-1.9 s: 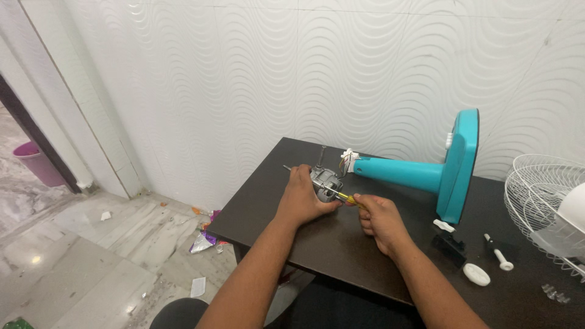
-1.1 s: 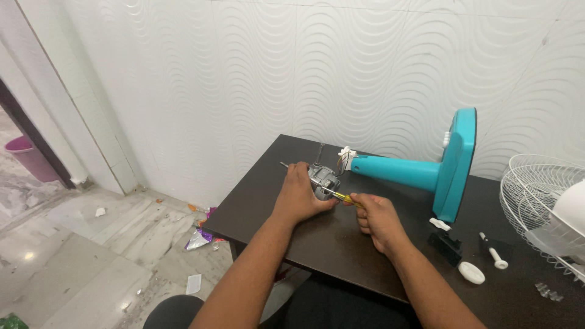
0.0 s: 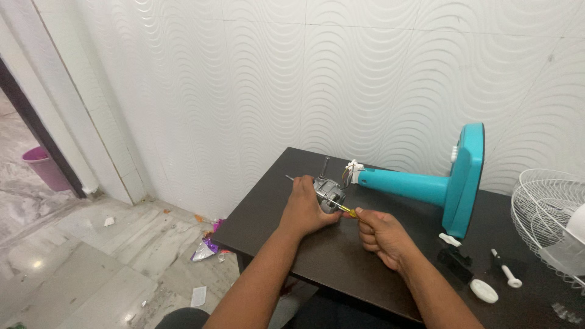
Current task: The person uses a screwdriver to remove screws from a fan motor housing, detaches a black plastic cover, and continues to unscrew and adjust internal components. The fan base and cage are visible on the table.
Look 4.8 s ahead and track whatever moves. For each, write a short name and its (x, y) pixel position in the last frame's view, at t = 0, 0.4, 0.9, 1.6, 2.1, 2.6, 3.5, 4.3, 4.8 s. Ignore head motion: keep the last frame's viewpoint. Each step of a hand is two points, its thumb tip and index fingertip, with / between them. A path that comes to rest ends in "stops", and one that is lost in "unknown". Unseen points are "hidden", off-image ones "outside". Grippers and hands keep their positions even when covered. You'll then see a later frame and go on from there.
yellow-handled screwdriver: (346, 209) (343, 210) (345, 215) (341, 217) (341, 215) (353, 213) (356, 210) (357, 213) (345, 212)
left hand: (340, 216)/(312, 183) (336, 215)/(312, 182) (335, 216)/(314, 183) (335, 221)/(312, 187) (339, 228)/(312, 177) (326, 221)/(316, 179) (320, 205)/(321, 182) (317, 206)/(321, 186) (339, 224)/(312, 186)
right hand: (359, 210)/(346, 217) (355, 216)/(350, 213) (353, 211)/(342, 222) (347, 222)/(346, 223) (346, 221)/(345, 216) (354, 215)/(359, 212) (352, 215)/(354, 203) (353, 216)/(354, 204) (349, 214)/(347, 206)

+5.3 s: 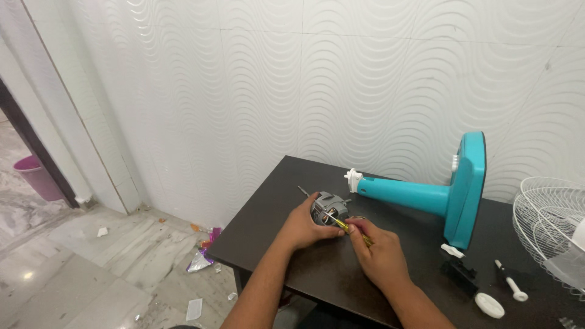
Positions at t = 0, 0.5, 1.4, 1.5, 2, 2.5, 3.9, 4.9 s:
left hand: (343, 235)/(315, 193) (340, 233)/(304, 189) (336, 232)/(305, 189) (336, 231)/(306, 188) (333, 230)/(309, 187) (331, 232)/(310, 189) (334, 231)/(312, 192) (336, 222)/(305, 192)
right hand: (351, 226)/(348, 219) (354, 224)/(349, 223) (357, 224)/(347, 225) (355, 221)/(343, 223) (346, 227)/(337, 226) (342, 236)/(342, 224) (346, 228)/(340, 248) (361, 225)/(354, 229)

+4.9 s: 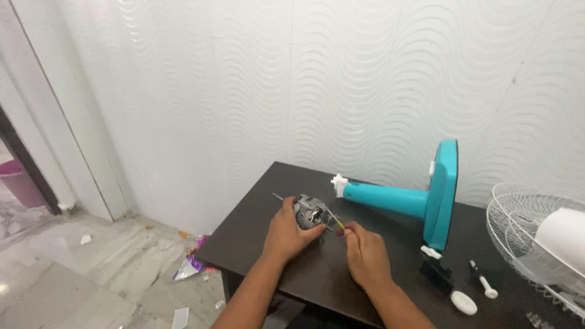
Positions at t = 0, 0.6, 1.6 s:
yellow-handled screwdriver: (340, 225) (334, 240) (346, 234)
left hand: (323, 227)/(294, 197) (306, 211)/(293, 207) (312, 220)/(288, 205)
right hand: (348, 229)/(341, 233) (330, 244)/(334, 232) (346, 237)/(345, 226)

